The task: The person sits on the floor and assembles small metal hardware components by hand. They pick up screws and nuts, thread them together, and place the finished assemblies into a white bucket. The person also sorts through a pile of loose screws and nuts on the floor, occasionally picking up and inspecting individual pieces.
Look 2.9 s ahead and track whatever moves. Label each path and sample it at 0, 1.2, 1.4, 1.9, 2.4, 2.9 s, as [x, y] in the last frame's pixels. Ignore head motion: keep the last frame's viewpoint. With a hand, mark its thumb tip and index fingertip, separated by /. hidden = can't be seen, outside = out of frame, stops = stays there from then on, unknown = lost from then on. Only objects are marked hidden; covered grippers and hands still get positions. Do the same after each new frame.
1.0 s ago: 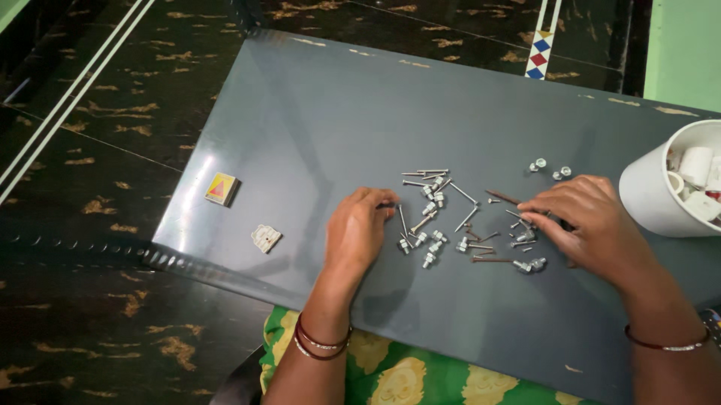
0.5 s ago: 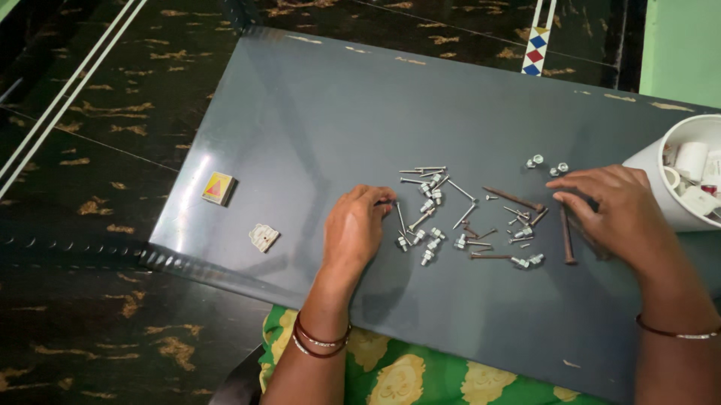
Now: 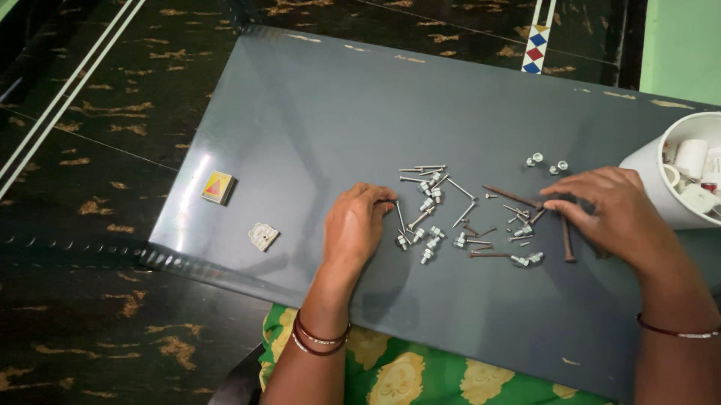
long silver bolt with nut: [420, 218] [426, 225] [425, 226] [450, 219] [501, 239] [492, 235]
left hand: [386, 204]/[390, 197] [417, 229]/[411, 223] [417, 234]/[410, 221] [437, 226]/[433, 215] [479, 246]/[476, 234] [478, 243]/[471, 231]
right hand: [550, 210]/[547, 195] [541, 225]/[538, 215] [540, 226]/[536, 216] [529, 231]/[521, 216] [509, 250]/[509, 227] [505, 253]/[513, 227]

